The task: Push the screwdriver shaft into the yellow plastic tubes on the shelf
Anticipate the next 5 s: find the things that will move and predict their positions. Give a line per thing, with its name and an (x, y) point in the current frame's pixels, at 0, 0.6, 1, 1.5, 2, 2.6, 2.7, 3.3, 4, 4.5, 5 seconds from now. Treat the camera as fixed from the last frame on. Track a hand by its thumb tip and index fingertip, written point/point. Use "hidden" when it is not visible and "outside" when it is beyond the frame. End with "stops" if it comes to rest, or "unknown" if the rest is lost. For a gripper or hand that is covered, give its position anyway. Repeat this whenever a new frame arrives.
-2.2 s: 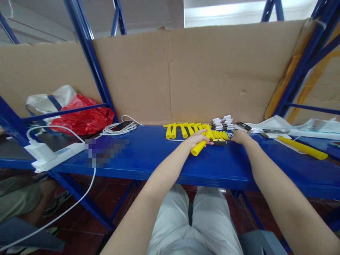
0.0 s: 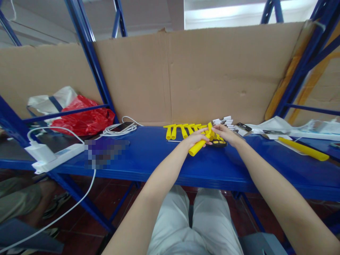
yellow plastic scraper with tube handle: (201, 144) (196, 138) stops
black and yellow screwdriver: (211, 143) (207, 143) (208, 141) (223, 122) (227, 123) (231, 123) (235, 123) (249, 120) (244, 120) stops
left hand: (209, 141)/(209, 127) (202, 134)/(197, 124) stops
right hand: (209, 128)/(211, 130) (214, 144)/(215, 141) (218, 145)/(217, 140) (230, 115)/(238, 117) (239, 108)/(242, 115) (239, 112)/(245, 115) (246, 113)/(251, 114) (268, 114)/(269, 116) (260, 116)/(259, 116) stops

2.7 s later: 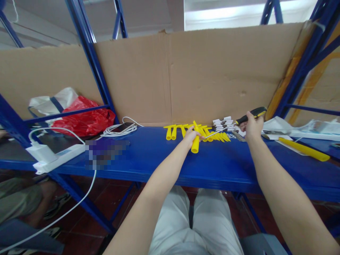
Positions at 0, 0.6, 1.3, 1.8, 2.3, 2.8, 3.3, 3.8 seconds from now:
black and yellow screwdriver: (235, 123) (249, 120) (244, 120) (244, 120) (244, 120) (245, 120) stops
right hand: (246, 113)/(251, 115) (268, 114)/(269, 116) (260, 116)/(260, 117) (262, 116)/(260, 117) (263, 116)/(260, 117) (264, 117)/(262, 118) stops

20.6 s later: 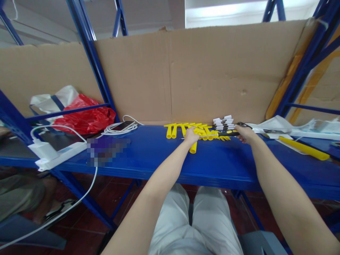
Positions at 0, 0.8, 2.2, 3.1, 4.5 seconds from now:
yellow plastic scraper with tube handle: (194, 142) (196, 139) (200, 137) stops
black and yellow screwdriver: (218, 134) (213, 140) stops
black and white packaging card: hidden (244, 127) (239, 126) (230, 112) (202, 128)
left hand: (196, 137)/(197, 127) (197, 131)/(195, 127) (198, 134)/(198, 128) (196, 131)/(195, 124) (193, 129)/(191, 125)
right hand: (232, 128)/(235, 128) (227, 137)/(231, 138) (237, 132)/(238, 131) (235, 116)/(232, 111) (208, 132)/(209, 129)

